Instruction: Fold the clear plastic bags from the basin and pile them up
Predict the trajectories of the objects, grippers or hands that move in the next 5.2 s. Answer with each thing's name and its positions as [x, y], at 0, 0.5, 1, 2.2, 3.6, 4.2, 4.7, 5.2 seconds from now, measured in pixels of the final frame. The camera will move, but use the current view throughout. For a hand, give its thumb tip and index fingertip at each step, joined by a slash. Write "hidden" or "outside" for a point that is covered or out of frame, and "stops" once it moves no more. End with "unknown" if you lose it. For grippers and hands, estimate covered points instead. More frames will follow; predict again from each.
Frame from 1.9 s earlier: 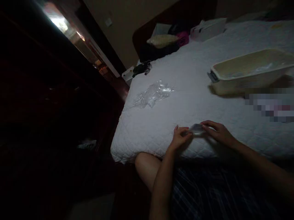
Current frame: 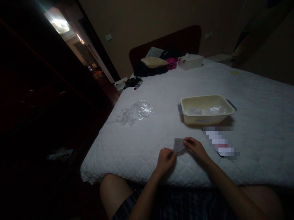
folded clear plastic bag: [179, 145] [222, 109] [214, 109] [206, 116] hidden hidden hidden hidden
thin clear plastic bag: hidden hidden hidden hidden hidden hidden [136, 122] [149, 136]
left hand: [174, 154]/[174, 153] [177, 147]/[179, 144] [177, 147]/[179, 144] [177, 147]/[179, 144] [149, 157]/[149, 151] [134, 127]/[132, 123] [136, 128]/[138, 127] [148, 145]/[149, 143]
right hand: [182, 141]/[183, 141] [226, 103]/[228, 103] [217, 104]/[215, 101] [211, 117]/[210, 116] [152, 146]/[151, 140] [153, 146]/[152, 142] stops

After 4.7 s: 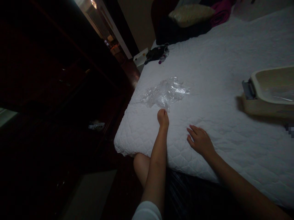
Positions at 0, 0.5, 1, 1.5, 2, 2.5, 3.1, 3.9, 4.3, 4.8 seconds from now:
thin clear plastic bag: [164, 104] [185, 123] [188, 128] [191, 132] [196, 139] [198, 143] [202, 143] [199, 146] [195, 147] [191, 153]
left hand: [165, 112]/[167, 111] [182, 134]/[184, 131] [186, 140]/[184, 138] [191, 143]/[189, 142] [186, 144]/[185, 137] [195, 152]/[198, 146] [196, 151]/[189, 146] [195, 153]/[190, 146] [179, 143]/[174, 140] [186, 147]/[178, 135]
right hand: [189, 135]/[186, 129] [192, 135]/[189, 129] [204, 137]/[203, 130] [197, 144]/[194, 137] [201, 143]/[197, 142] [202, 143]/[200, 140] [217, 137]/[217, 132] [214, 136]/[213, 132] [215, 135]/[215, 131] [203, 139]/[202, 135]

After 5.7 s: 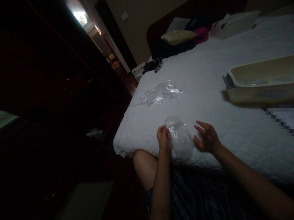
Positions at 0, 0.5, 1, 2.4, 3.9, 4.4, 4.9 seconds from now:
thin clear plastic bag: [179, 138] [176, 136] [176, 135] [193, 144] [199, 136] [200, 139] [193, 140]
left hand: [166, 126]/[165, 127] [166, 126]/[165, 127] [167, 126]/[166, 128] [178, 128]/[179, 131] [184, 130]/[184, 133] [182, 133]/[180, 132] [178, 133]/[177, 129]
right hand: [194, 135]/[194, 127] [186, 145]/[182, 138] [189, 140]/[182, 138] [202, 123]/[202, 120] [195, 107]/[196, 109] [193, 112]/[194, 114] [189, 127]/[183, 120]

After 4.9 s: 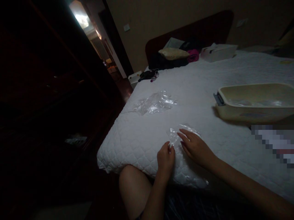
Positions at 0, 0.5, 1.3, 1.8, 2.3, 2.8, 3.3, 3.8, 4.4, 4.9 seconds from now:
thin clear plastic bag: [187, 156] [190, 155] [192, 152] [192, 151] [194, 151] [193, 153] [193, 147] [187, 143] stops
left hand: [171, 147]/[171, 143] [178, 151]/[178, 143] [182, 152]/[179, 143] [177, 147]/[176, 139] [179, 148]/[175, 138] [180, 148]/[175, 138] [180, 147]/[174, 137] [180, 148]/[171, 136] [179, 147]/[171, 135] [174, 148]/[174, 139]
right hand: [183, 142]/[177, 134] [190, 148]/[187, 138] [205, 142]/[204, 131] [207, 140]/[206, 130] unknown

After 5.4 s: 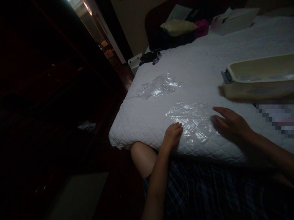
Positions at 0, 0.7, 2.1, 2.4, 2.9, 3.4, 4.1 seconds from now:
thin clear plastic bag: [192, 122] [189, 119] [189, 118] [189, 118] [190, 117] stops
right hand: [214, 118]/[212, 109] [192, 134]/[187, 131] [191, 135]/[187, 132] [191, 136]/[187, 131] [192, 133]/[189, 133] stops

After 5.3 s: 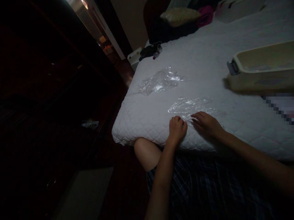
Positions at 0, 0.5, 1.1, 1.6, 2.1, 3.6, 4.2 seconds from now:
left hand: [186, 122]/[184, 123] [187, 123]/[184, 122] [187, 128]/[186, 127] [189, 128]/[190, 125] [190, 129]/[189, 129] [191, 126]/[189, 129] [191, 127]/[189, 129]
right hand: [194, 120]/[190, 117] [192, 123]/[188, 121] [195, 122]/[190, 120] [199, 122]/[193, 119] [200, 125]/[193, 124] [193, 123]/[195, 123] [191, 120]/[192, 118]

